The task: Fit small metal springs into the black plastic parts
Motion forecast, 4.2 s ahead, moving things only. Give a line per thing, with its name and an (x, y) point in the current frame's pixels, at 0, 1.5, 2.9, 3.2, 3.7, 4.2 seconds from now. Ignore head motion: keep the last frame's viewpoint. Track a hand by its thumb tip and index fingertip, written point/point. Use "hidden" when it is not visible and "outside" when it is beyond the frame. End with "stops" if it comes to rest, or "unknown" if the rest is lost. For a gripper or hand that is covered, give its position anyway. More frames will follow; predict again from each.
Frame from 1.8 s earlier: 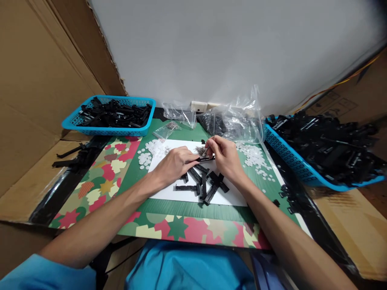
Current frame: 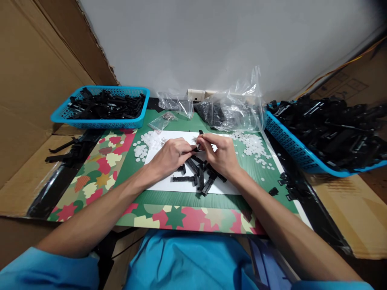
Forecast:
long black plastic part: (195, 150) (158, 113) (187, 139) (194, 151) (196, 153) (197, 155)
left hand: (193, 151)/(193, 158) (159, 114)/(158, 112) (188, 144)/(189, 139) (198, 155)/(200, 149) (199, 156)/(201, 151) (200, 161)/(202, 155)
right hand: (198, 139)/(200, 149) (176, 137)/(177, 142) (202, 130)/(205, 134) (208, 140)/(209, 145) (208, 146)/(206, 149) (208, 145)/(207, 148)

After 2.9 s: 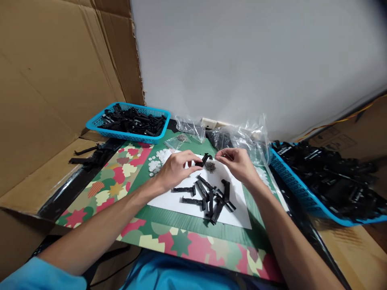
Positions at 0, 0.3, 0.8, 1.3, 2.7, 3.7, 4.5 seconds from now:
long black plastic part: (202, 162) (207, 174) (206, 177) (208, 178) (210, 177) stops
left hand: (203, 167)/(204, 163) (210, 179)/(212, 174) (211, 180)/(213, 175) (212, 185)/(214, 180) (210, 184)/(213, 180) stops
right hand: (215, 156)/(217, 160) (220, 166)/(219, 171) (217, 171)/(216, 174) (218, 170)/(216, 173) (220, 163)/(218, 172) stops

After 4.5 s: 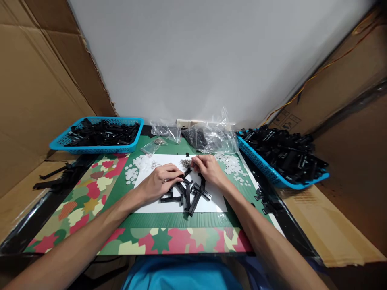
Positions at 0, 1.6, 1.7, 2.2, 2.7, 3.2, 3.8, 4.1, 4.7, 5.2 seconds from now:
long black plastic part: (202, 183) (202, 183) (202, 183) (202, 183) (202, 183) (199, 169) (188, 160) (182, 158) (176, 155) (173, 164)
left hand: (182, 179)/(186, 178) (168, 157)/(171, 162) (167, 156)/(170, 160) (141, 149)/(142, 150) (170, 167)/(171, 169) (175, 166)/(179, 164) (187, 175)/(184, 162) (179, 164)/(178, 161) (175, 160)/(174, 157) (179, 164)/(182, 164)

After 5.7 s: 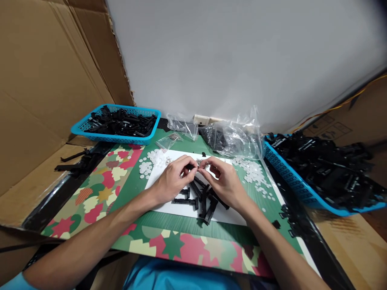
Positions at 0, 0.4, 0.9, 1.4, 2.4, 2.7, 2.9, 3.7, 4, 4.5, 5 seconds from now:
long black plastic part: (192, 168) (193, 166) (202, 163) (201, 163) (200, 163) (204, 172) (204, 172) (204, 174) (202, 174) stops
left hand: (197, 168)/(198, 171) (197, 167)/(198, 170) (201, 174)/(195, 170) (197, 176)/(195, 173) (203, 175)/(192, 169) (206, 176)/(199, 171) (203, 175)/(202, 170) (197, 175)/(203, 171) stops
right hand: (201, 168)/(201, 170) (200, 166)/(201, 171) (207, 169)/(205, 172) (208, 177)/(200, 175) (211, 169)/(206, 162) (213, 172)/(206, 170) (213, 174)/(209, 175) (213, 158)/(205, 166) (205, 157)/(205, 170) (204, 159)/(204, 171) (203, 164)/(203, 174)

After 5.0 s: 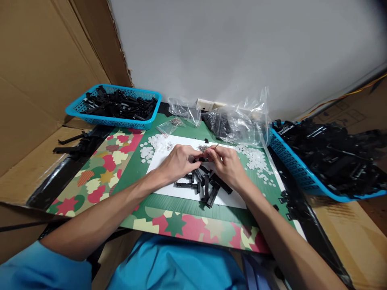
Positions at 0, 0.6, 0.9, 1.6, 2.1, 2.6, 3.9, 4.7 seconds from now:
long black plastic part: (203, 160) (208, 165) (206, 167) (206, 168) (206, 168) (206, 168) (192, 141) (193, 149)
left hand: (200, 161)/(206, 161) (201, 167)/(206, 163) (201, 167)/(206, 163) (201, 168)/(206, 165) (201, 168)/(206, 165) (201, 167)/(204, 165) (191, 143)/(191, 136) (193, 152)/(192, 148)
right hand: (207, 149)/(206, 159) (186, 129)/(189, 138) (173, 143)/(176, 145) (174, 146)/(172, 146) (173, 140)/(173, 142) (172, 142)/(174, 144) (215, 155)/(213, 156) (216, 154)/(213, 154)

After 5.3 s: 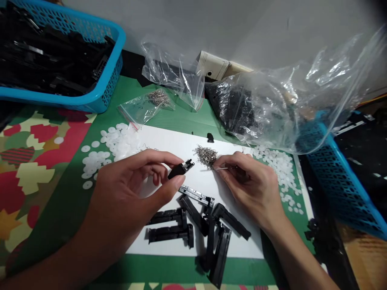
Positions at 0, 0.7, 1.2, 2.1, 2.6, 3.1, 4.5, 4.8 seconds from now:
long black plastic part: (180, 169) (182, 170) (181, 170) (180, 170) (180, 168) (198, 187) (190, 203) (192, 205)
thin metal spring: (220, 168) (220, 168) (221, 166) (222, 166) (236, 159) (237, 175) (217, 220) (215, 216)
left hand: (180, 175)/(177, 163) (184, 177)/(177, 163) (185, 175)/(178, 164) (182, 175)/(179, 165) (182, 173)/(179, 162) (180, 175)/(194, 170) (183, 173)/(188, 170) (183, 175)/(192, 178)
right hand: (224, 167)/(217, 170) (223, 167)/(215, 168) (221, 168)/(216, 161) (220, 166)/(217, 167) (232, 162)/(233, 161) (228, 177)/(230, 173) (205, 233)/(203, 231) (202, 236)/(205, 223)

